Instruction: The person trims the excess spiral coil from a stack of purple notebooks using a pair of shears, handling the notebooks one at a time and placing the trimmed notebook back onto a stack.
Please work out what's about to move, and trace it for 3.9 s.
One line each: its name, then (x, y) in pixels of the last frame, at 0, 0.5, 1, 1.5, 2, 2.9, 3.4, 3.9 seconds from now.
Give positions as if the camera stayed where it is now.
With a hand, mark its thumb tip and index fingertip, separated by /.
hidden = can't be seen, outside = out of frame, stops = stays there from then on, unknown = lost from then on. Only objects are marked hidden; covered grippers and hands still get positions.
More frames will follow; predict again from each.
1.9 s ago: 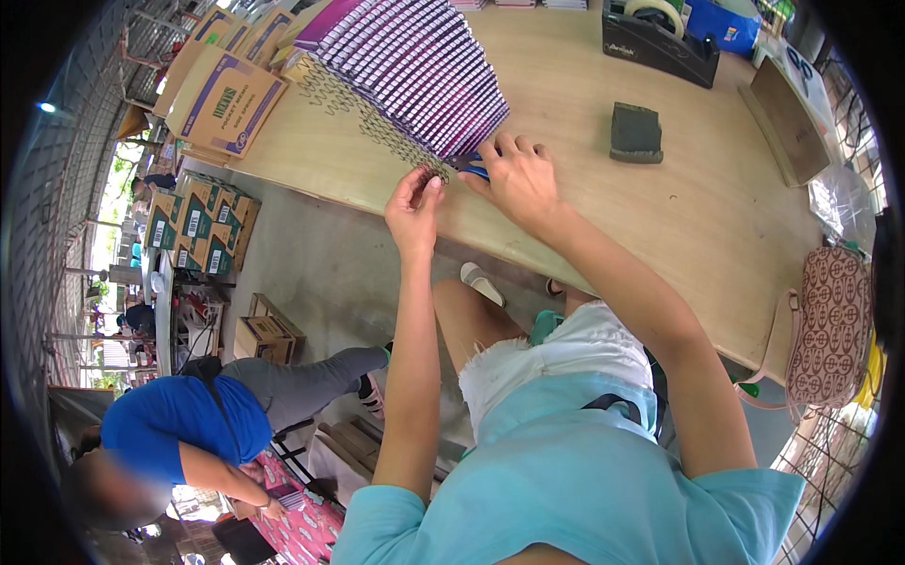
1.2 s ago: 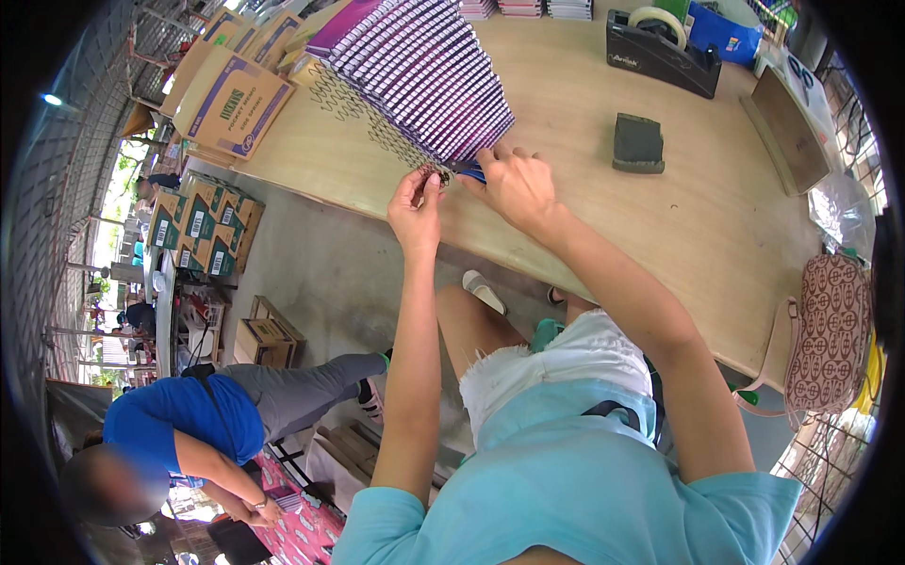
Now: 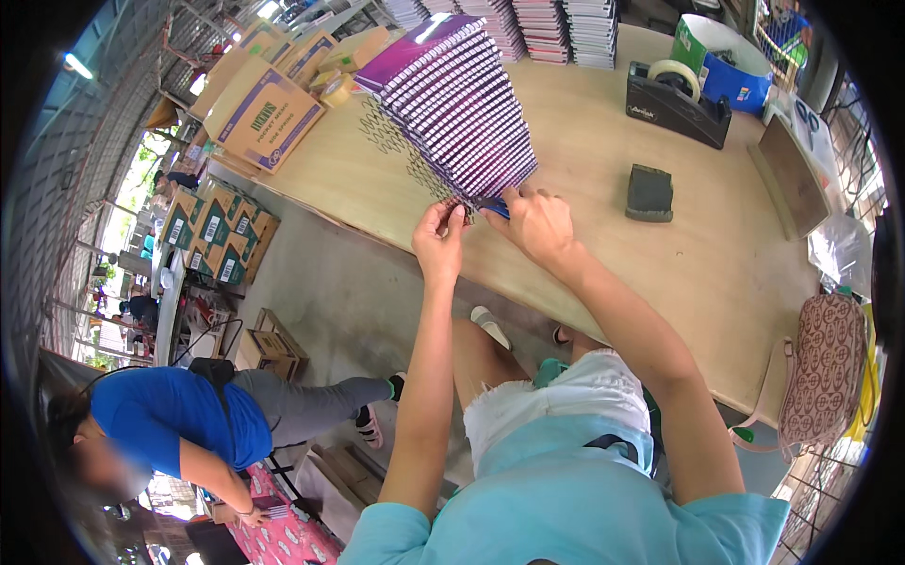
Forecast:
blue-handled shears: (491, 205) (486, 199) (481, 193) (480, 188) (476, 185) (489, 180) (479, 178) (476, 172)
bunch of black coil clippings: (454, 215) (449, 209) (444, 205) (442, 203) (436, 198) (433, 192) (433, 191) (430, 185)
left hand: (457, 208)/(455, 202) (451, 204)/(449, 196) (449, 198)/(449, 193) (444, 194)/(446, 189) (442, 190)/(442, 182) (435, 178)/(442, 184) (437, 177)/(441, 180) (436, 176)/(436, 175)
right hand: (489, 218)/(513, 195) (486, 213)/(512, 190) (483, 208)/(511, 186) (479, 204)/(507, 184) (473, 200)/(502, 178) (483, 197)/(512, 173) (472, 192)/(500, 167) (470, 187)/(499, 159)

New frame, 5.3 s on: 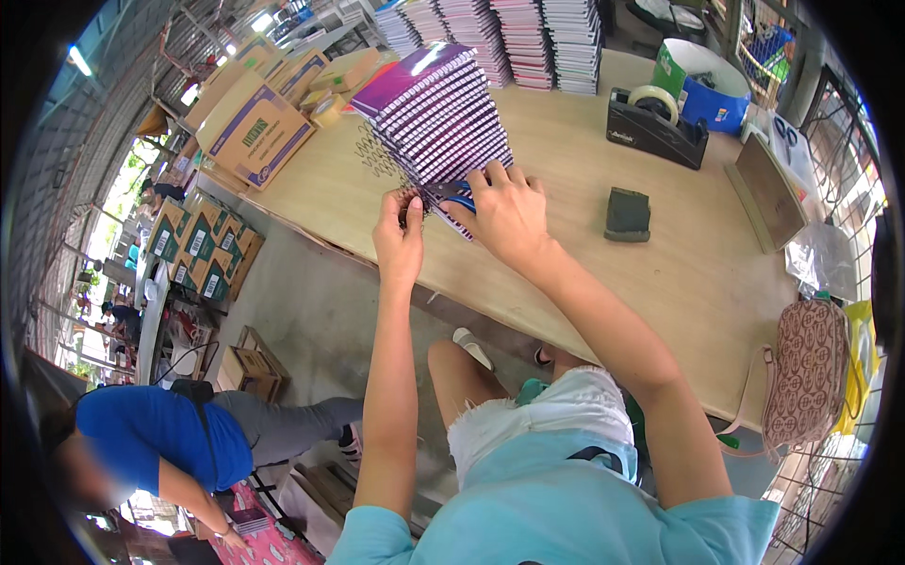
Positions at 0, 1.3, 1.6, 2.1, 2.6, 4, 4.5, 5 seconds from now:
blue-handled shears: (451, 192) (459, 186) (451, 190) (452, 184) (454, 178) (447, 164) (473, 149) (472, 147)
bunch of black coil clippings: (407, 208) (407, 208) (406, 199) (406, 196) (406, 195) (404, 181) hidden hidden
left hand: (417, 199)/(416, 195) (414, 200)/(409, 192) (411, 189)/(410, 184) (411, 187)/(410, 184) (410, 184)/(409, 184) (403, 163)/(401, 165) (423, 155)/(416, 154) (415, 152)/(407, 150)
right hand: (451, 209)/(480, 183) (455, 203)/(486, 181) (443, 204)/(473, 184) (448, 201)/(478, 176) (445, 192)/(481, 169) (435, 182)/(470, 159) (447, 162)/(480, 137) (458, 153)/(485, 135)

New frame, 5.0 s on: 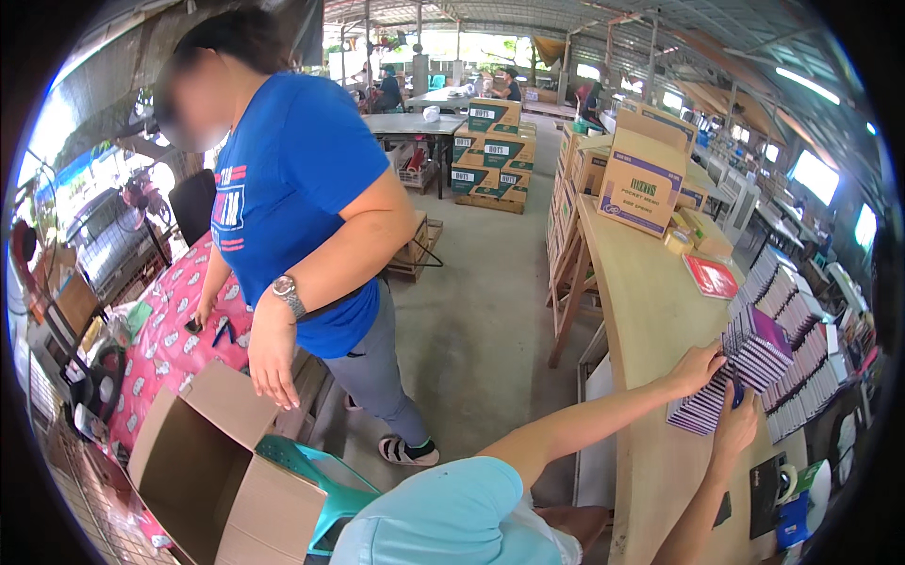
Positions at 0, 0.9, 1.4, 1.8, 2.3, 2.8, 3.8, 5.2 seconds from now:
blue-handled shears: (737, 390) (724, 514) (740, 542) (741, 559) (752, 555) (726, 398) (737, 384) (733, 375)
bunch of black coil clippings: hidden (692, 375) (730, 451) (811, 485) hidden hidden hidden hidden
left hand: (725, 356)/(722, 348) (694, 358)/(696, 369) (744, 436)/(737, 450) (820, 473)/(814, 480) (780, 519)/(794, 505) (710, 352)/(708, 330) (725, 345)/(724, 340) (727, 345)/(724, 341)
right hand: (733, 384)/(744, 393) (746, 513)/(740, 497) (755, 554)/(757, 527) outside/(751, 545) (759, 560)/(757, 543) (718, 402)/(741, 404) (727, 390)/(749, 393) (725, 386)/(741, 390)

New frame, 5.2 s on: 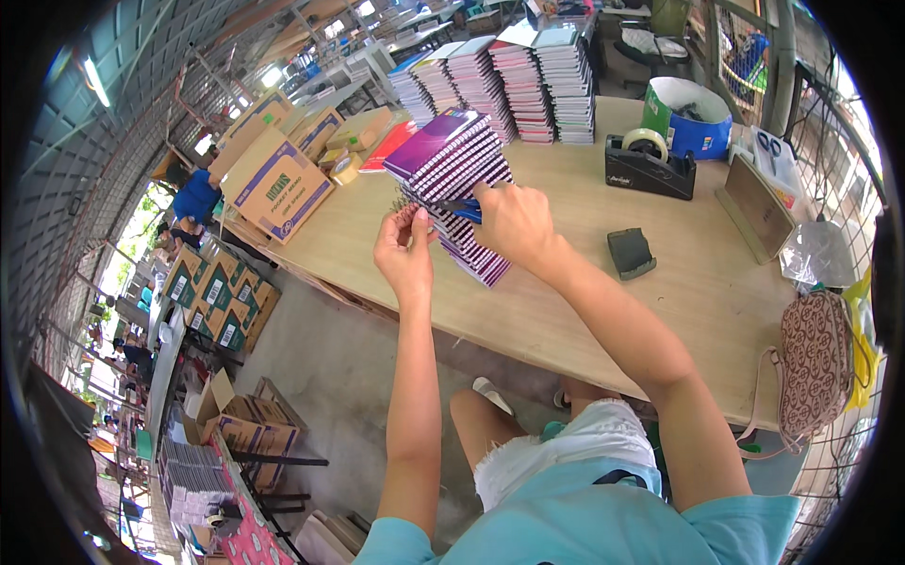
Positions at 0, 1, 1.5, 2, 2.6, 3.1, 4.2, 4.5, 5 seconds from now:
blue-handled shears: (462, 209) (459, 200) (458, 200) (453, 195) (455, 198) (459, 191) (448, 180) (450, 182) (489, 184)
bunch of black coil clippings: (409, 222) (400, 213) (398, 221) (402, 212) (403, 220) (381, 238) (395, 216) (395, 217) (381, 219)
left hand: (420, 210)/(416, 209) (412, 210)/(403, 196) (408, 209)/(401, 197) (408, 211)/(405, 197) (400, 213)/(406, 202) (365, 211)/(385, 218) (406, 188)/(403, 184) (406, 187)/(403, 185) (390, 188)/(394, 188)
right hand: (470, 225)/(488, 202) (465, 214)/(484, 182) (466, 216)/(482, 186) (460, 210)/(482, 184) (459, 214)/(481, 189) (463, 210)/(488, 180) (451, 192)/(477, 165) (455, 193)/(480, 180) (475, 199)/(498, 173)

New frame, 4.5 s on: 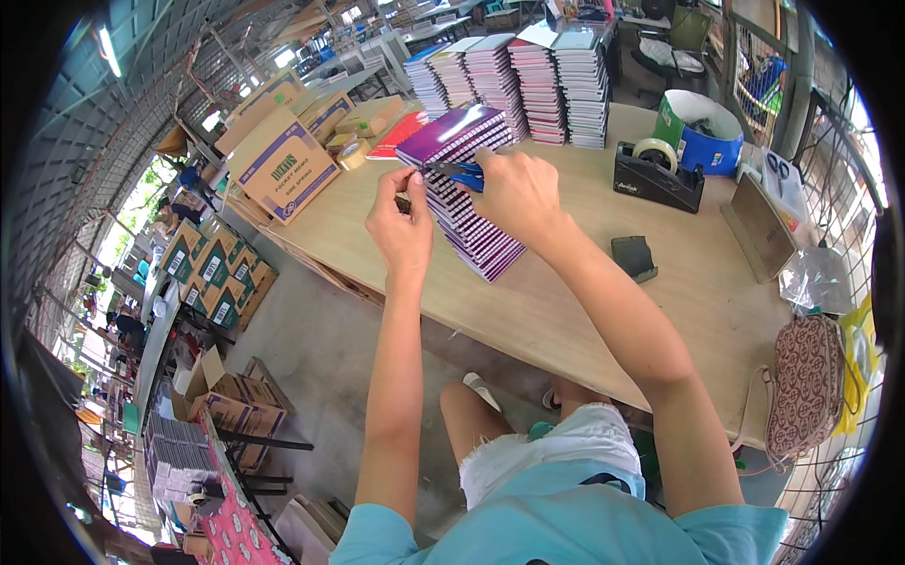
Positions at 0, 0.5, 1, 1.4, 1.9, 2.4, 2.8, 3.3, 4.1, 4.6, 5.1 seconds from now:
blue-handled shears: (461, 174) (500, 179) (490, 120) (732, 273) (729, 274) (663, 262) (559, 296) (566, 301) (514, 229) (484, 222) (464, 203)
bunch of black coil clippings: (403, 205) (388, 206) (573, 202) (672, 210) hidden hidden hidden hidden hidden hidden hidden
left hand: (417, 175)/(414, 173) (400, 176)/(403, 176) (412, 183)/(425, 179) (669, 179)/(677, 195) (736, 148)/(719, 135) (414, 100)/(412, 100) (447, 121)/(451, 120) (437, 110)/(440, 110) (456, 115)/(456, 120) (471, 110)/(465, 112) (473, 112)/(466, 108)
right hand: (465, 186)/(491, 174) (485, 193)/(510, 170) (482, 142)/(497, 124) (740, 258)/(717, 244) (748, 274)/(726, 252) (697, 257)/(655, 240) (551, 302)/(552, 281) (570, 317)/(576, 286) (506, 255)/(524, 210) (476, 250)/(496, 208) (459, 226)/(484, 190)

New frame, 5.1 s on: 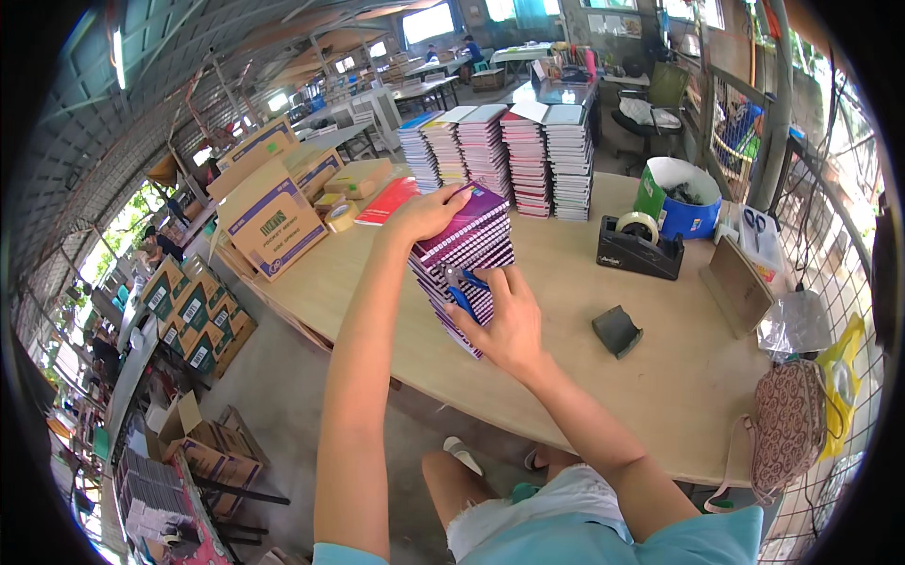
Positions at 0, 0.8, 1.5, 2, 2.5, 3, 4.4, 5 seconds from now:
blue-handled shears: (461, 288) (461, 289) (458, 297) (453, 300) (463, 311) (464, 314) (467, 311) (472, 314)
right hand: (455, 310)/(480, 276) (455, 307)/(474, 291) (454, 314)/(471, 291) (447, 300)/(457, 307) (453, 304)/(458, 310) (456, 310)/(465, 308) (463, 323)/(482, 308) (468, 330)/(487, 309)

